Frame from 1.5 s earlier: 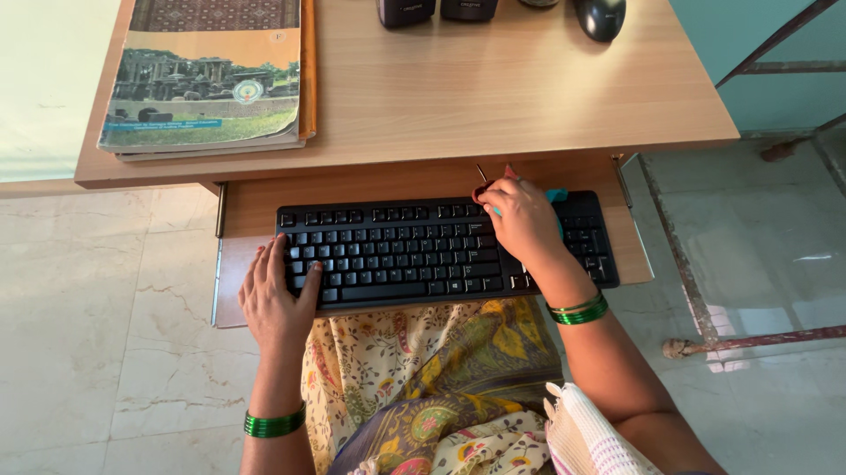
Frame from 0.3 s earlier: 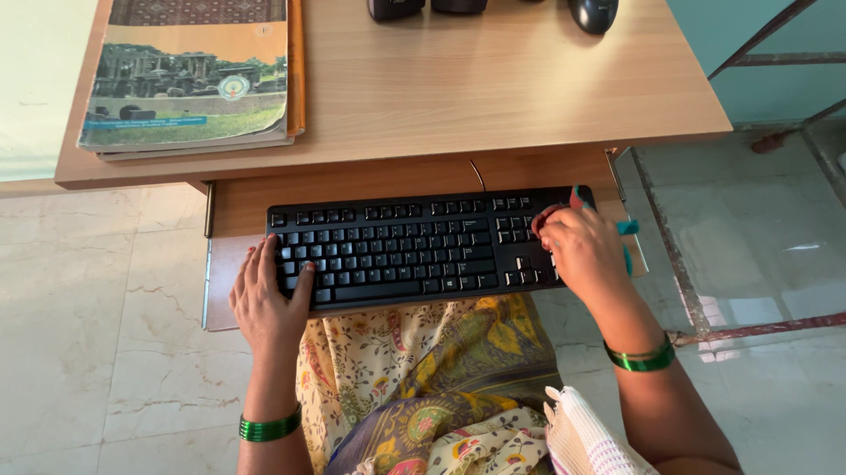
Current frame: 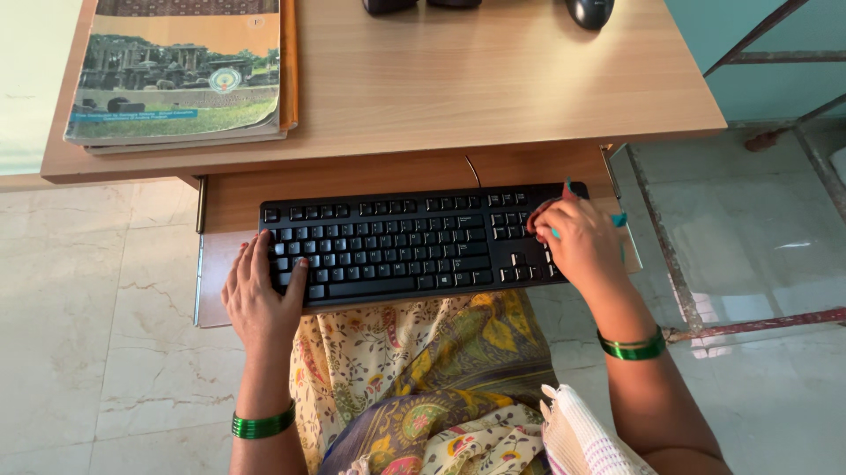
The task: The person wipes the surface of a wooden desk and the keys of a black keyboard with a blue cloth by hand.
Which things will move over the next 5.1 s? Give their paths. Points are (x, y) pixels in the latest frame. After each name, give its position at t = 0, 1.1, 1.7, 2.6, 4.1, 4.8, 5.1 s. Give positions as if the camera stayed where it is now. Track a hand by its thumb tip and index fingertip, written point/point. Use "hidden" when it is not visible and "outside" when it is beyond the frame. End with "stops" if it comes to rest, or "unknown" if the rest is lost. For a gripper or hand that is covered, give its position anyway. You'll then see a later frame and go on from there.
teal cloth with red trim: (571, 222) (628, 263) (613, 237) (642, 293) (608, 249) (598, 239) (597, 243)
right hand: (538, 230)/(540, 228) (604, 239)/(602, 228) (593, 203)/(596, 196) (613, 269)/(615, 262) (585, 212)/(588, 205) (577, 209)/(576, 204) (577, 215)/(575, 211)

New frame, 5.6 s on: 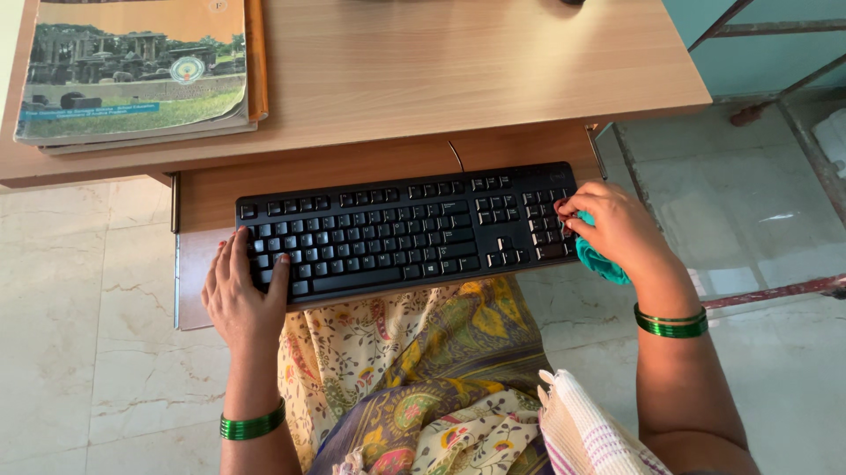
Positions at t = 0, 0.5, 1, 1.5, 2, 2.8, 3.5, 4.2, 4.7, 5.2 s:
teal cloth with red trim: (592, 251) (602, 265) (608, 271) (599, 275) (577, 266) (566, 239) (580, 268) (581, 277) (560, 269) (552, 253)
right hand: (565, 224)/(568, 213) (573, 237)/(573, 230) (577, 249)/(574, 243) (566, 252)/(565, 246) (549, 231)/(555, 221) (536, 200)/(535, 193) (548, 250)/(541, 242) (550, 264)/(542, 256) (527, 239)/(528, 235) (525, 215)/(528, 212)

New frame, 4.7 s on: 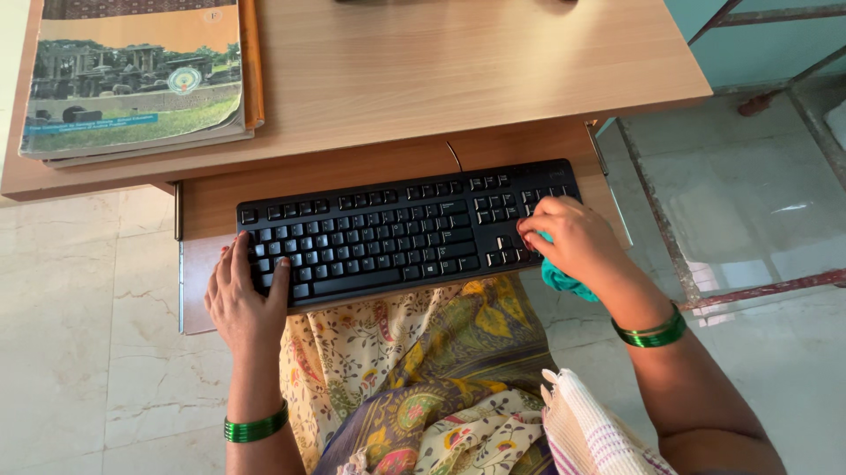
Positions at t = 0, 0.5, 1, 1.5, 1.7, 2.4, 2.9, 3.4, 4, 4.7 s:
teal cloth with red trim: (558, 268) (550, 252) (547, 225) (511, 199) (513, 206) (546, 206) (508, 199) (542, 208) (556, 247) (558, 260)
right hand: (525, 238)/(525, 234) (523, 215)/(525, 212) (515, 197)/(510, 192) (464, 202)/(461, 201) (477, 201)/(473, 200) (516, 175)/(510, 173) (472, 182)/(463, 180) (511, 181)/(508, 176) (529, 229)/(526, 228) (528, 247)/(521, 243)

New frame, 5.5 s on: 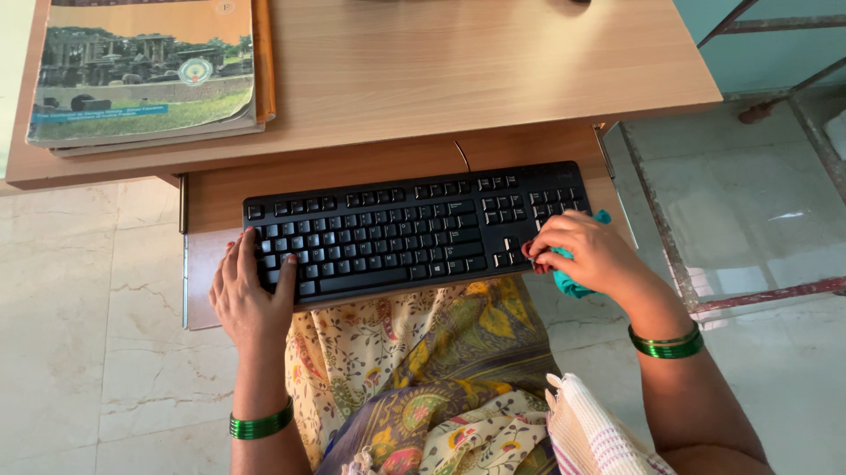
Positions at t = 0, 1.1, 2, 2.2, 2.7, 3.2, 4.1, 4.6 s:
teal cloth with red trim: (566, 267) (545, 261) (540, 258) (553, 257) (589, 256) (545, 237) (547, 264) (553, 249)
right hand: (539, 260)/(534, 254) (511, 258)/(513, 254) (496, 277)/(498, 271) (515, 281)/(516, 273) (549, 256)/(546, 252) (502, 237)/(498, 237) (517, 222)/(518, 219) (518, 223)/(520, 223)

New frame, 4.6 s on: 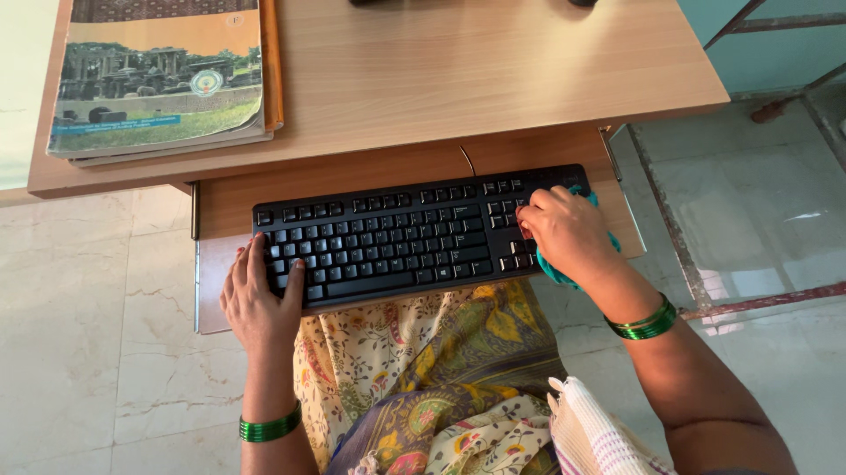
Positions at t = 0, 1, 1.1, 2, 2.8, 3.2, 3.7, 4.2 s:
teal cloth with red trim: (559, 248) (540, 250) (538, 249) (532, 237) (561, 264) (553, 249) (561, 263) (547, 244)
right hand: (524, 223)/(526, 223) (505, 202)/(513, 202) (504, 205)/(512, 204) (493, 211)/(494, 209) (530, 230)/(529, 227) (522, 209)/(523, 202) (533, 229)/(533, 225) (514, 200)/(514, 199)

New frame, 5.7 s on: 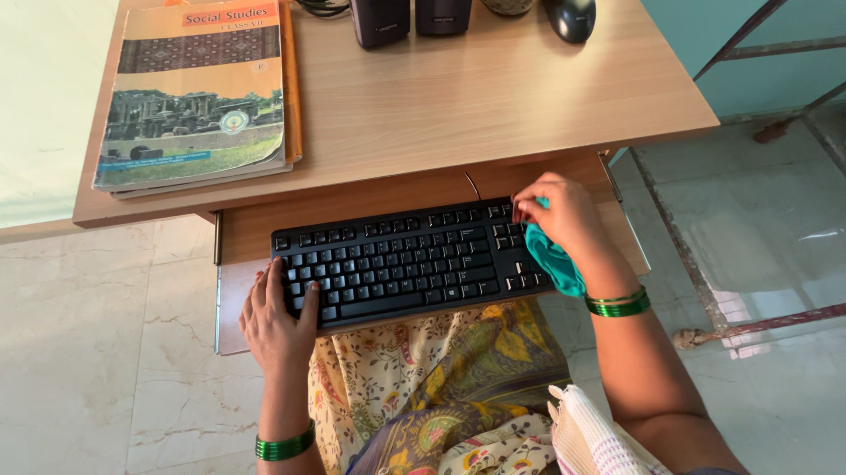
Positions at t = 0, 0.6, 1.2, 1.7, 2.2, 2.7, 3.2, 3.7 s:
teal cloth with red trim: (549, 251) (555, 261) (566, 255) (532, 238) (561, 243) (561, 240) (545, 233) (530, 235)
right hand: (514, 210)/(512, 206) (522, 215)/(522, 211) (533, 208)/(533, 205) (489, 201)/(486, 201) (524, 200)/(521, 196) (520, 219)/(518, 217) (481, 221)/(481, 215) (482, 202)/(486, 201)

